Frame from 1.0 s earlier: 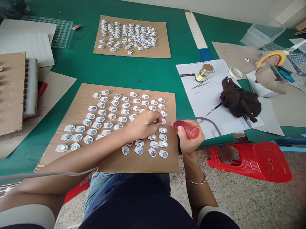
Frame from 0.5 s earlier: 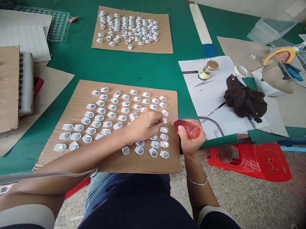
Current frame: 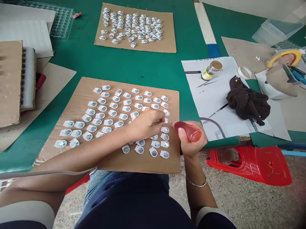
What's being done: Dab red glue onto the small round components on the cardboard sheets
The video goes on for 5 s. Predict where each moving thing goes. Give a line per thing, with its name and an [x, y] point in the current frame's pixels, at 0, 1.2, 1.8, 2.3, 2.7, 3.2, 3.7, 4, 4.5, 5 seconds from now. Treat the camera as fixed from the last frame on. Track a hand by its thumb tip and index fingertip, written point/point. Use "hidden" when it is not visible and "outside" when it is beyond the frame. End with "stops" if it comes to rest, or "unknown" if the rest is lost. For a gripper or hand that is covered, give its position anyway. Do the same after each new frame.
red glue squeeze bottle: [188, 131] [188, 132] [187, 132] [185, 132] [211, 118] [196, 118] [189, 120] [185, 120] stops
thin pick tool with yellow end: [156, 123] [156, 122] [157, 120] [156, 118] [150, 134] [152, 138] [160, 154] [162, 162] stops
left hand: [161, 123]/[163, 127] [159, 123]/[161, 126] [159, 121]/[161, 125] [159, 120]/[162, 124] [159, 132]/[163, 133] [160, 135]/[164, 137] [164, 141]/[162, 147] [168, 145]/[165, 149] stops
right hand: [179, 128]/[187, 124] [180, 129]/[186, 125] [179, 129]/[185, 125] [179, 129]/[185, 124] [217, 116]/[209, 111] [194, 116]/[196, 110] [185, 118]/[184, 116] [175, 119]/[179, 118] [173, 119]/[177, 118] [174, 117]/[180, 116]

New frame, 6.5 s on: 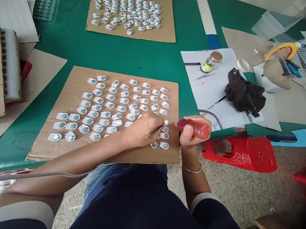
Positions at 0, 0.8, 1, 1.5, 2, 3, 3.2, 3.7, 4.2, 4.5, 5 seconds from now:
red glue squeeze bottle: [194, 128] [190, 126] [189, 126] [190, 126] [190, 127] [188, 127] [187, 127] [194, 126] [191, 126] [186, 127] [207, 121]
thin pick tool with yellow end: [154, 130] [153, 130] [153, 130] [152, 130] [152, 130] [151, 126] [151, 126] [151, 122] [130, 138] [134, 156] [144, 153]
left hand: [161, 128]/[160, 133] [160, 128]/[160, 133] [160, 127]/[160, 132] [160, 127]/[160, 132] [159, 127]/[160, 131] [158, 126]/[161, 130] [159, 125]/[161, 129] [159, 123]/[162, 126] [145, 128]/[149, 128] [148, 143]/[150, 145] [154, 143]/[157, 146]
right hand: [184, 125]/[192, 120] [181, 122]/[189, 118] [181, 123]/[189, 119] [182, 122]/[189, 118] [181, 124]/[188, 120] [179, 125]/[186, 120] [179, 125]/[185, 120] [191, 124]/[192, 120] [185, 125]/[190, 119] [178, 126]/[185, 119] [216, 121]/[204, 117]

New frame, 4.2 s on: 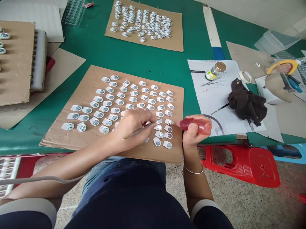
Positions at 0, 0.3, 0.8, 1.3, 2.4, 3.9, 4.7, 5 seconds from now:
red glue squeeze bottle: [195, 126] [190, 126] [211, 122] [201, 122] [189, 121] [193, 126] [195, 131] [196, 132]
thin pick tool with yellow end: [139, 131] [141, 148] [150, 146] [157, 143] [164, 159] [159, 146] [157, 131] [157, 131]
left hand: [153, 123]/[156, 124] [154, 138]/[157, 139] [160, 138]/[162, 141] [166, 136]/[167, 139] [169, 141]/[166, 146] [165, 136]/[165, 142] [165, 131]/[166, 135] [165, 132]/[167, 136]
right hand: [190, 124]/[195, 119] [184, 124]/[190, 119] [219, 122]/[208, 118] [206, 122]/[201, 115] [181, 120]/[183, 118] [183, 123]/[189, 120] [186, 128]/[189, 125] [187, 129]/[191, 125]

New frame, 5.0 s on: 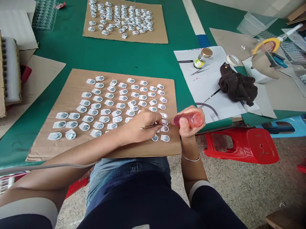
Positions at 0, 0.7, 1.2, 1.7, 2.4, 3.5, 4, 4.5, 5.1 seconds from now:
red glue squeeze bottle: [189, 120] [188, 119] [187, 119] [185, 119] [206, 112] [190, 96] [180, 102] [172, 106] [173, 106]
thin pick tool with yellow end: [151, 126] [150, 125] [151, 124] [151, 124] [140, 136] [151, 143] [160, 153] stops
left hand: [159, 126]/[161, 130] [158, 125]/[162, 128] [157, 125]/[161, 128] [157, 124]/[161, 128] [157, 132]/[160, 131] [159, 132]/[160, 133] [162, 136]/[161, 140] stops
right hand: [180, 118]/[184, 114] [181, 118]/[183, 115] [181, 119]/[182, 115] [177, 119]/[180, 115] [222, 108]/[207, 109] [197, 90]/[186, 92] [175, 99]/[173, 100] [161, 107]/[165, 105] [161, 107]/[165, 104]

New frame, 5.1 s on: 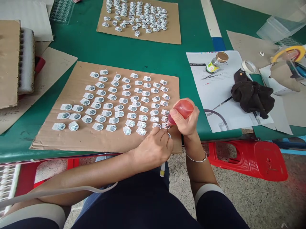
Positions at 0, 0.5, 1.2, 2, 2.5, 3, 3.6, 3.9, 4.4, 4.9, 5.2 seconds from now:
red glue squeeze bottle: [182, 111] [182, 110] [185, 108] [203, 128] [196, 126] [194, 126] [193, 126] [194, 127] [194, 127] [193, 127] [191, 127]
thin pick tool with yellow end: [164, 161] [163, 160] [160, 155] [152, 126] [149, 127] [149, 127] [150, 127] [150, 128] [151, 126] stops
left hand: [168, 141]/[166, 145] [166, 142]/[166, 145] [165, 140]/[163, 144] [161, 128]/[164, 131] stops
right hand: [170, 111]/[174, 108] [170, 110]/[175, 107] [174, 107]/[180, 105] [197, 124]/[198, 119] [188, 123]/[192, 120] [186, 122]/[191, 119] [185, 122]/[191, 120] [186, 124]/[191, 121] [187, 124]/[191, 121] [185, 125]/[190, 121] [184, 126]/[188, 121]

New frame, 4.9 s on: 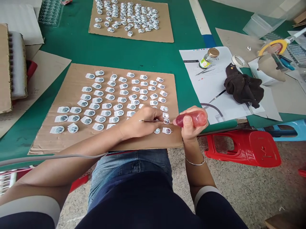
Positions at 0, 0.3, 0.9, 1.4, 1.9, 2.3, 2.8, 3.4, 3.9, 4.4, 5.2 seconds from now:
red glue squeeze bottle: [191, 119] [190, 119] [189, 120] [196, 118] [197, 107] [194, 102] [201, 101] [201, 104] [186, 108] [180, 110] [180, 110]
thin pick tool with yellow end: [151, 121] [152, 121] [152, 121] [151, 117] [125, 123] [149, 154] [153, 148] [156, 149] [163, 159] [166, 163] [165, 163]
left hand: [160, 123]/[164, 124] [162, 123]/[164, 125] [160, 123]/[163, 125] [162, 121]/[163, 123] [147, 122]/[146, 119] [164, 148]/[167, 148] [163, 138]/[166, 139] [164, 138]/[166, 139] [166, 141]/[166, 146] [169, 143]/[167, 148] [169, 143]/[166, 147]
right hand: [184, 118]/[188, 114] [183, 118]/[187, 113] [182, 119]/[185, 114] [196, 116]/[193, 113] [215, 97]/[198, 103] [209, 94]/[196, 96] [214, 94]/[200, 93] [213, 98]/[200, 97] [185, 102]/[181, 102] [171, 110]/[173, 107] [170, 109]/[174, 107]

